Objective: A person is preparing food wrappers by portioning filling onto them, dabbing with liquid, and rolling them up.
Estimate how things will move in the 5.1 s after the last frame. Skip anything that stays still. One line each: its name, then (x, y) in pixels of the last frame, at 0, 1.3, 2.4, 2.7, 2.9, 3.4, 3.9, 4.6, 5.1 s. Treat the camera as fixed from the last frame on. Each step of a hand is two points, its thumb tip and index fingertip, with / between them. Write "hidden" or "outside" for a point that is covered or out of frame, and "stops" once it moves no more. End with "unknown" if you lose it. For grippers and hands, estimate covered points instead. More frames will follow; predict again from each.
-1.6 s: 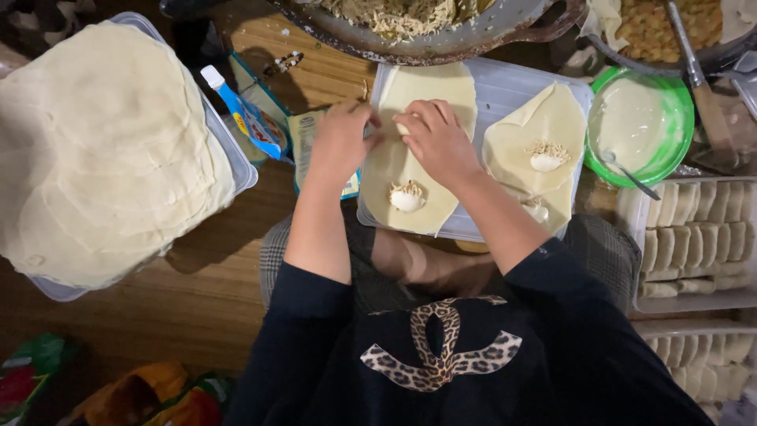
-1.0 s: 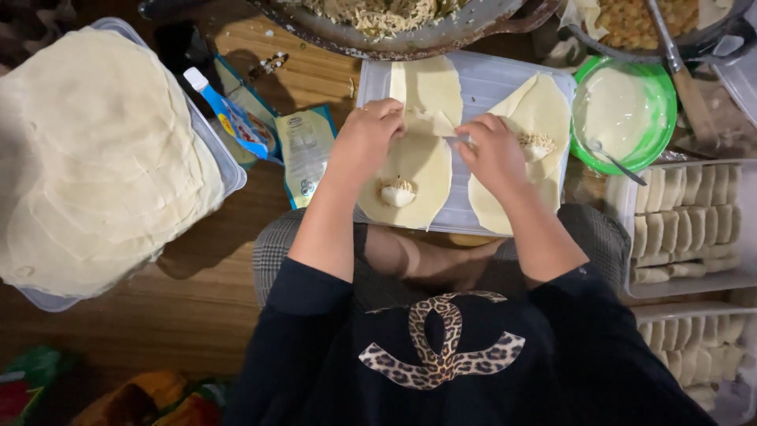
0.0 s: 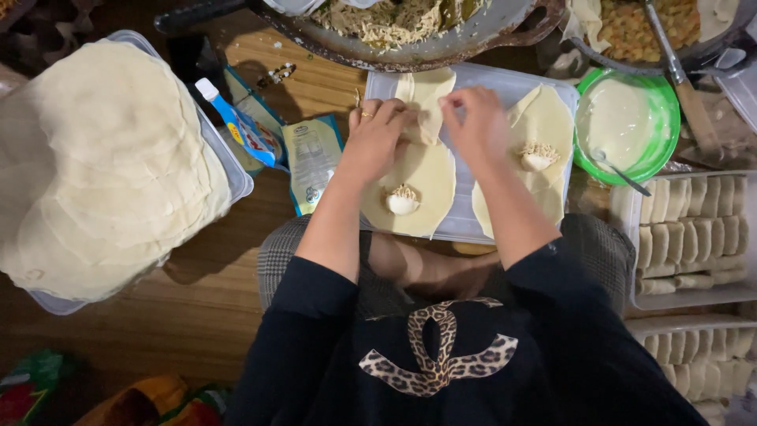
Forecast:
filled pastry wrapper roll: (422, 118) (419, 124) (423, 96) (431, 96) (430, 111) (433, 111) (429, 111) (434, 97) (437, 97)
left hand: (406, 147)/(411, 123) (406, 140)/(400, 123) (407, 114)/(409, 90) (417, 106)/(423, 87) (416, 120)/(422, 105) (412, 107)/(420, 95) (410, 123)/(414, 106) (411, 99)/(419, 90) (415, 120)/(426, 79)
right hand: (441, 107)/(449, 102) (425, 140)/(428, 121) (441, 120)/(435, 95) (451, 108)/(444, 93) (450, 125)/(444, 112) (449, 114)/(446, 102) (445, 122)/(441, 105) (453, 101)/(447, 90) (449, 100)/(450, 72)

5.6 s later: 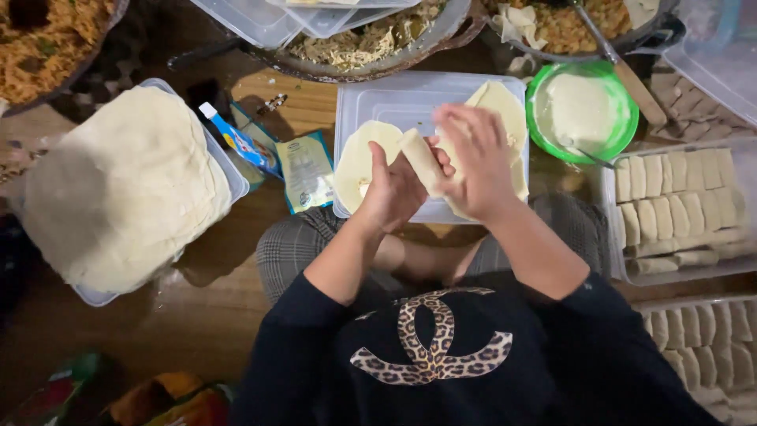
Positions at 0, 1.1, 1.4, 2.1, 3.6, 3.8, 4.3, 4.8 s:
filled pastry wrapper roll: (422, 162) (619, 190) (720, 203) (716, 189) hidden hidden hidden hidden
filled pastry wrapper roll: (362, 166) (362, 166) (362, 166) (362, 166) (376, 170) (370, 170) (364, 172) (383, 169)
left hand: (366, 146)/(438, 138) (563, 237)/(558, 175) (437, 202)/(425, 183) (332, 171)/(329, 157) (350, 176)/(348, 171) (357, 175)/(349, 174) (335, 194)/(332, 188) (357, 199)/(359, 188)
right hand: (430, 184)/(432, 120) (649, 202)/(647, 190) (742, 213)/outside (719, 182)/(734, 172) (390, 171)/(395, 168) (380, 180)/(375, 174) (359, 194)/(353, 183) (417, 199)/(416, 190)

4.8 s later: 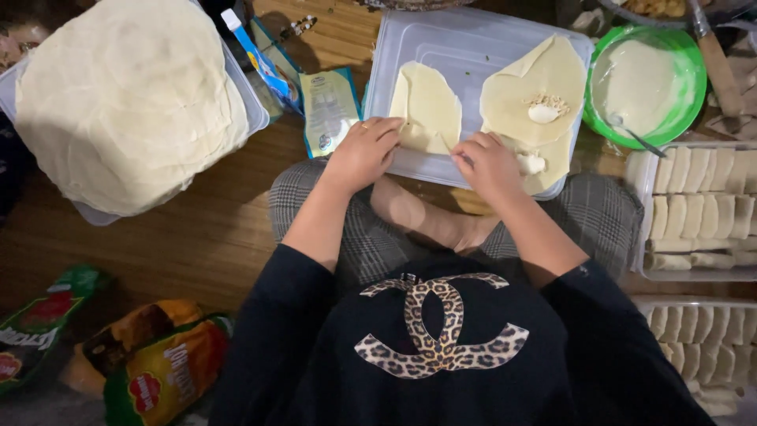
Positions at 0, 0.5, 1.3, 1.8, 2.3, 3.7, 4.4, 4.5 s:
filled pastry wrapper roll: (426, 122) (414, 115) (415, 126) (419, 108) (428, 78) (433, 70) (526, 162) (549, 175)
left hand: (394, 151)/(399, 139) (401, 158)/(403, 128) (404, 140)/(402, 123) (407, 126)/(401, 106) (415, 89)/(418, 78) (411, 82)/(422, 61) (435, 135)/(533, 127) (453, 139)/(553, 132)
right hand: (457, 160)/(457, 150) (420, 138)/(424, 138) (416, 147)/(418, 127) (429, 129)/(428, 116) (437, 101)/(430, 85) (449, 87)/(446, 64) (493, 240)/(528, 156) (520, 243)/(562, 156)

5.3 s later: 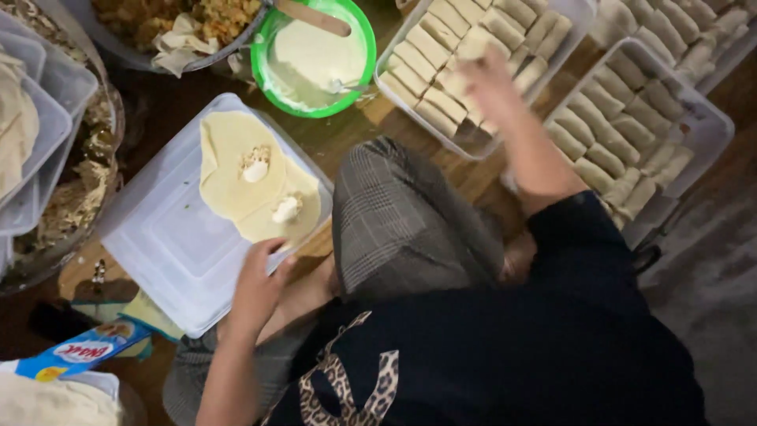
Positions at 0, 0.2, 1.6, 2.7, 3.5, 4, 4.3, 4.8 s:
filled pastry wrapper roll: (477, 50) outside stops
filled pastry wrapper roll: (241, 162) (241, 162) (256, 187) (257, 195) (258, 193) (253, 188) (250, 182) (247, 176)
translucent plastic container lid: (213, 215) (215, 215) (201, 237) stops
left hand: (292, 256)/(285, 241) (274, 281)/(249, 260) (194, 189)/(192, 190) (213, 206)/(210, 205) (215, 206)/(210, 205) (209, 199)/(200, 197) (191, 190)/(183, 187) (228, 205)/(230, 193)
right hand: (461, 60)/(482, 48) (517, 14)/outside (194, 166)/(192, 164) (223, 178)/(220, 181) (232, 176)/(222, 181) (189, 171)/(187, 166) (176, 165)/(175, 163) (251, 182)/(242, 181)

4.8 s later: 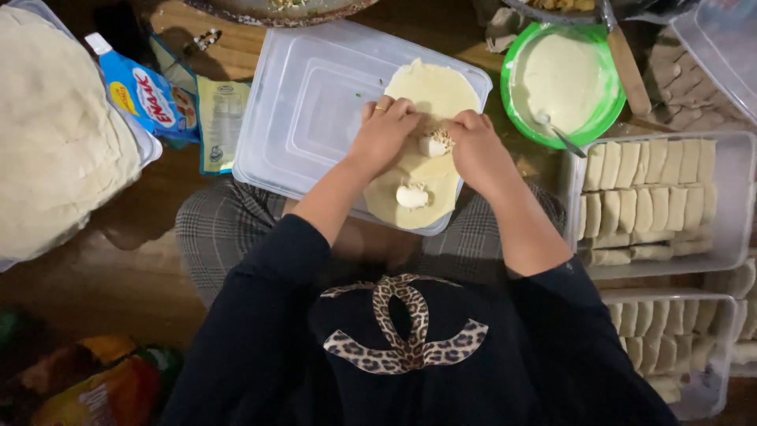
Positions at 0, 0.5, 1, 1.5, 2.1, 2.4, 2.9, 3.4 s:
filled pastry wrapper roll: (433, 120) (428, 134) (426, 140) (426, 132) (419, 134) (432, 131) (432, 128) (426, 128)
left hand: (408, 130)/(420, 124) (400, 170)/(399, 154) (403, 156)/(398, 151) (396, 139)/(391, 131) (379, 155)/(373, 146) (407, 146)/(407, 147) (419, 160)/(418, 137) (419, 154)/(419, 137)
right hand: (455, 139)/(443, 128) (455, 153)/(443, 146) (444, 178)/(448, 168) (449, 135)/(442, 133) (423, 157)/(408, 145) (471, 153)/(471, 135) (450, 142)/(448, 142) (433, 154)/(436, 136)

